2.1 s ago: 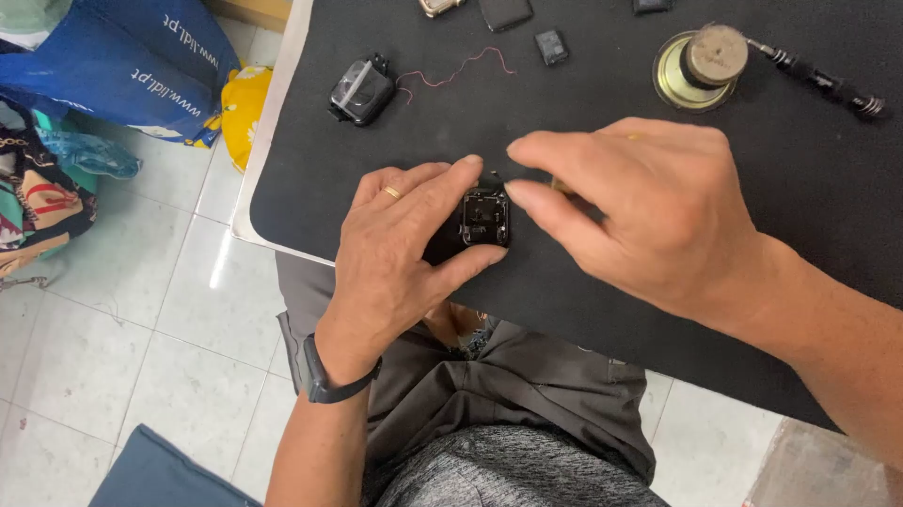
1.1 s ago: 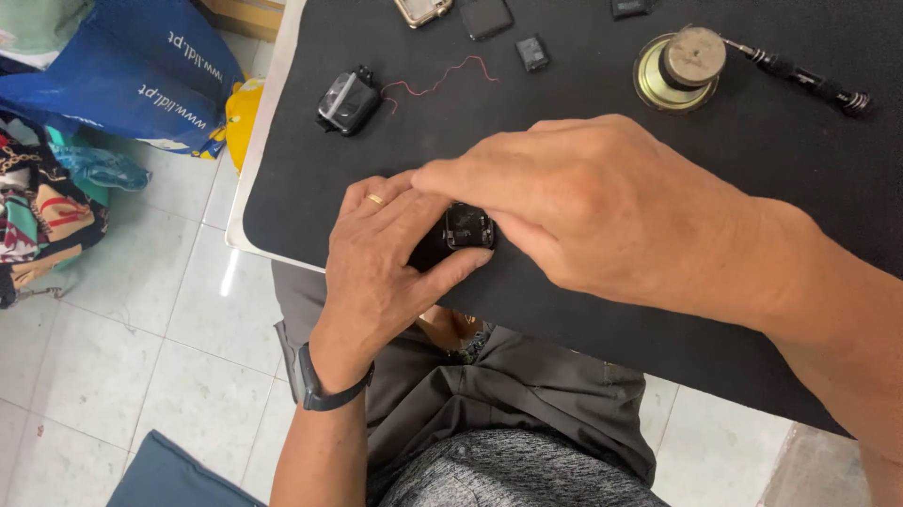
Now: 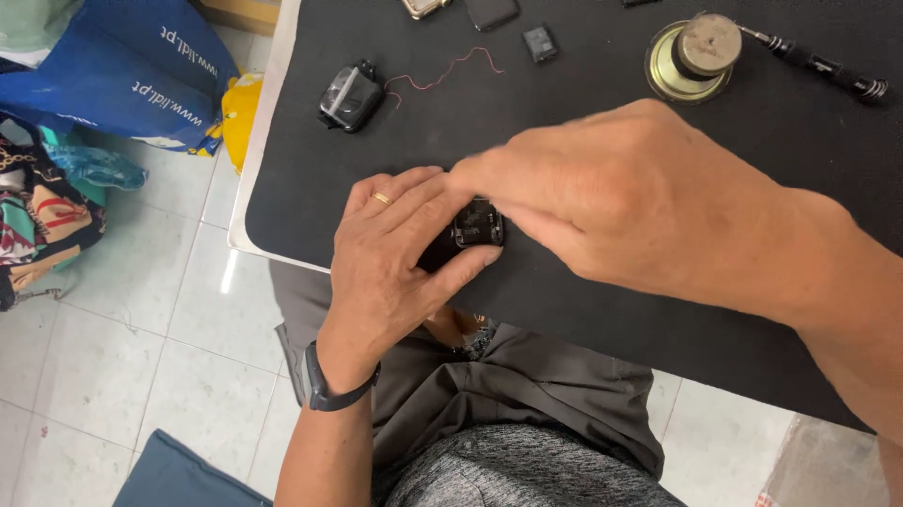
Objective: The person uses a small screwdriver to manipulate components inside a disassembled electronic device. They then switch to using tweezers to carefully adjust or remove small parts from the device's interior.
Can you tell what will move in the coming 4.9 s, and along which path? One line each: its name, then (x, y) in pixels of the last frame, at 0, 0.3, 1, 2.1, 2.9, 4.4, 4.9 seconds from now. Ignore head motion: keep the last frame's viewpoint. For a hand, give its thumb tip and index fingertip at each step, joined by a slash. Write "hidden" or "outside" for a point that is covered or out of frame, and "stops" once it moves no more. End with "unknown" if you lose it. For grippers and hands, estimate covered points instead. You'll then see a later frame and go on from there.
right hand: (502, 184)/(465, 178) (517, 188)/(456, 184) (522, 192)/(466, 179) (514, 192)/(461, 196) (503, 182)/(464, 188) (499, 171)/(484, 173) (499, 166)/(478, 158)

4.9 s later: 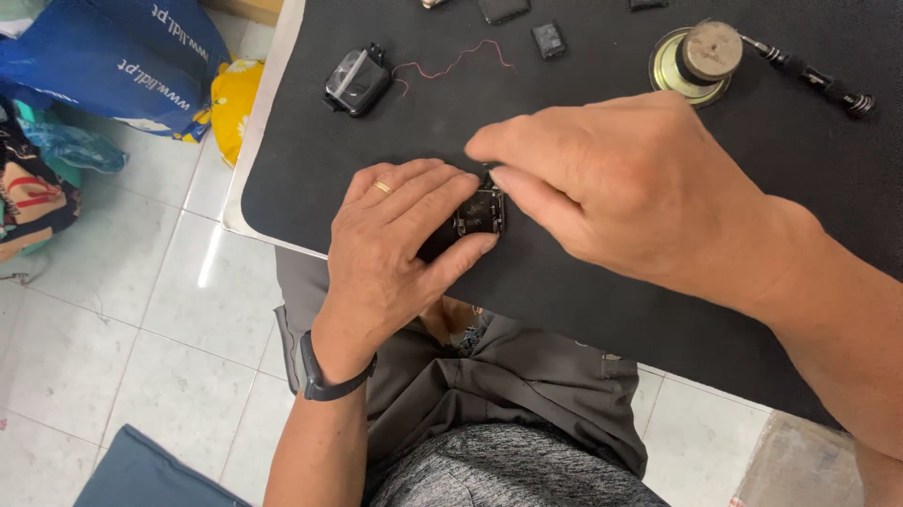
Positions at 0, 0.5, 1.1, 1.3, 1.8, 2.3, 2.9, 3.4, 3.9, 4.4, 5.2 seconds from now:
right hand: (504, 157)/(484, 148) (521, 176)/(451, 167) (518, 159)/(460, 159) (497, 167)/(462, 177) (524, 174)/(452, 167) (508, 167)/(462, 172) (511, 168)/(455, 153) (492, 150)/(485, 157) (495, 143)/(491, 160) (501, 146)/(482, 138) (500, 155)/(477, 164)

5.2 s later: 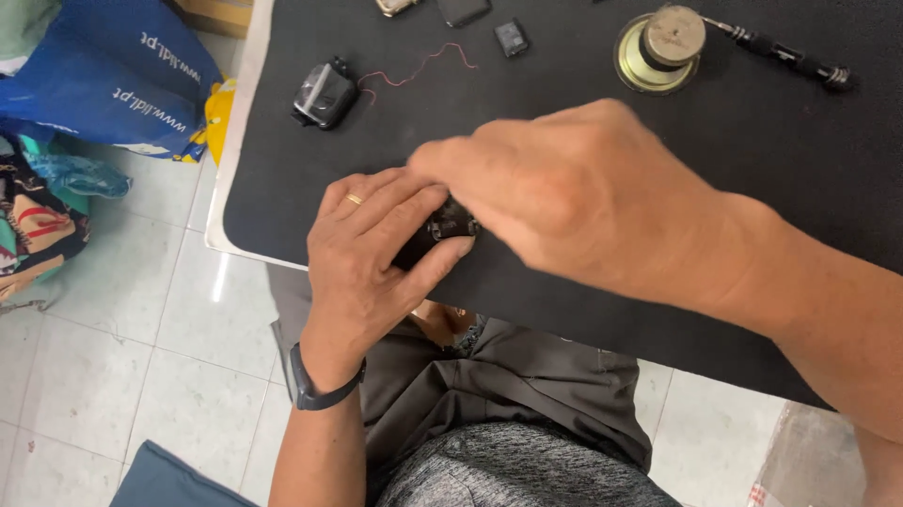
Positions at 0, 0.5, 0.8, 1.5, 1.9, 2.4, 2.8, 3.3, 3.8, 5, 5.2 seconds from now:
right hand: (456, 161)/(431, 172) (452, 154)/(446, 160) (468, 162)/(422, 167) (475, 185)/(391, 185) (486, 180)/(399, 183) (450, 156)/(434, 148) (456, 155)/(433, 138) (478, 153)/(418, 150) (471, 157)/(418, 141) (470, 154)/(441, 132) (469, 164)/(424, 162)

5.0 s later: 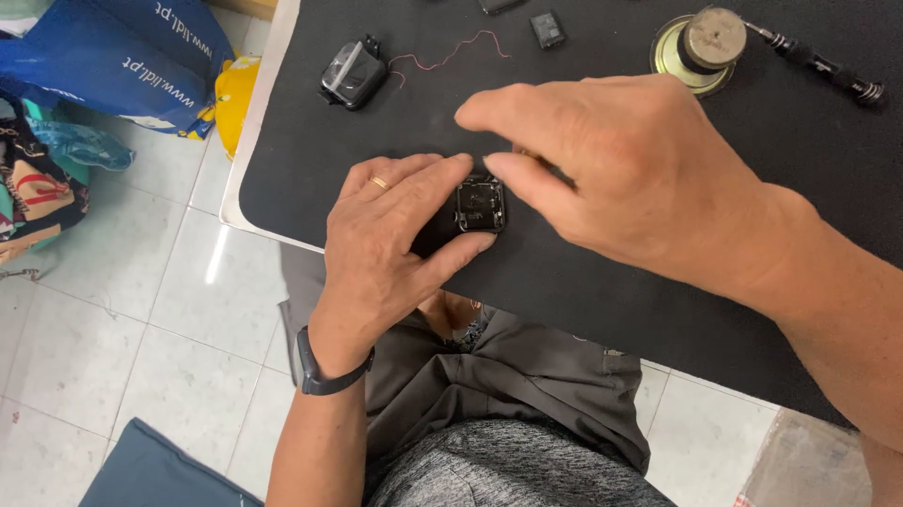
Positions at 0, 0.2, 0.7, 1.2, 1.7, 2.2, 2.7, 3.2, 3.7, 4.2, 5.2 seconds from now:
small yellow screwdriver: (519, 151) (521, 154) (525, 161) (509, 167) (492, 172) (476, 178) (475, 178) (489, 157) (505, 134) (499, 147) (498, 145)
left hand: (494, 230)/(470, 166) (492, 226)/(472, 173) (493, 230)/(470, 172) (494, 231)/(469, 172) (490, 233)/(465, 155) (487, 232)/(468, 159) (490, 234)/(470, 161) (492, 231)/(469, 159) (489, 230)/(461, 144) (492, 231)/(470, 149) (492, 230)/(470, 154)
right hand: (503, 142)/(477, 116) (502, 151)/(459, 145) (491, 149)/(476, 128) (490, 149)/(481, 130) (484, 140)/(477, 137) (485, 132)/(470, 132) (477, 142)/(469, 136) (489, 132)/(442, 128) (485, 146)/(427, 103) (464, 147)/(423, 117) (466, 136)/(424, 112)

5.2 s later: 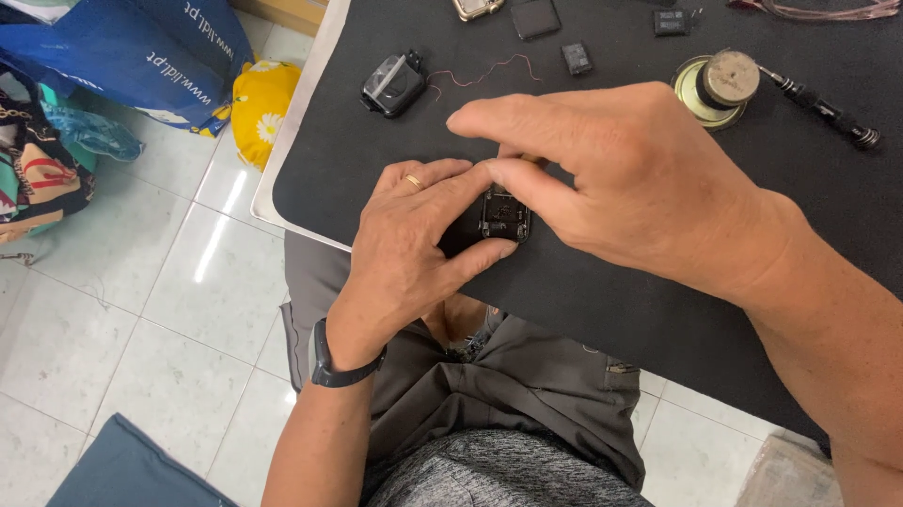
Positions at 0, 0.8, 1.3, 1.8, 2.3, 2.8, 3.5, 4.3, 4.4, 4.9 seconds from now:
left hand: (513, 240)/(498, 167) (514, 240)/(498, 170) (514, 239)/(496, 172) (514, 240)/(497, 170) (515, 239)/(492, 196) (514, 240)/(497, 173) (511, 240)/(490, 167) (503, 246)/(493, 161) stops
right hand: (503, 149)/(468, 124) (505, 147)/(469, 129) (503, 149)/(467, 129) (501, 150)/(468, 133) (486, 152)/(465, 153) (500, 145)/(473, 139) (507, 139)/(483, 117) (497, 139)/(474, 134) (497, 139)/(475, 130) (494, 138)/(470, 138)

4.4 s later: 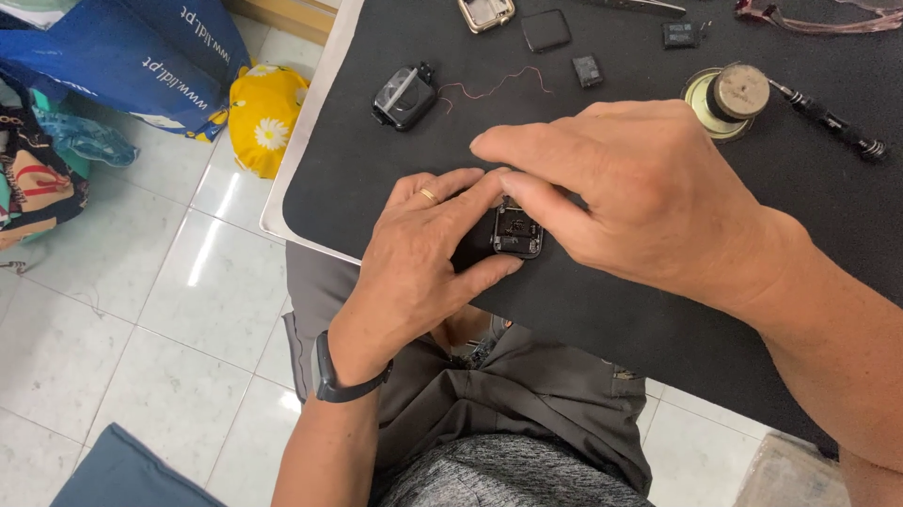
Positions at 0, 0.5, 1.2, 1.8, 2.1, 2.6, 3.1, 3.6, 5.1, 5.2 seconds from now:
left hand: (516, 259)/(506, 178) (520, 254)/(505, 174) (521, 258)/(511, 179) (524, 257)/(508, 181) (526, 257)/(503, 192) (527, 255)/(491, 221) (536, 255)/(504, 210) (537, 255)/(502, 206) (536, 249)/(503, 215) (538, 251)/(509, 209)
right hand: (514, 156)/(493, 148) (512, 156)/(489, 156) (511, 159)/(487, 156) (515, 151)/(490, 156) (512, 153)/(493, 164) (496, 159)/(478, 167) (517, 172)/(482, 178) (504, 161)/(493, 169) (539, 195)/(473, 181) (536, 162)/(524, 188)

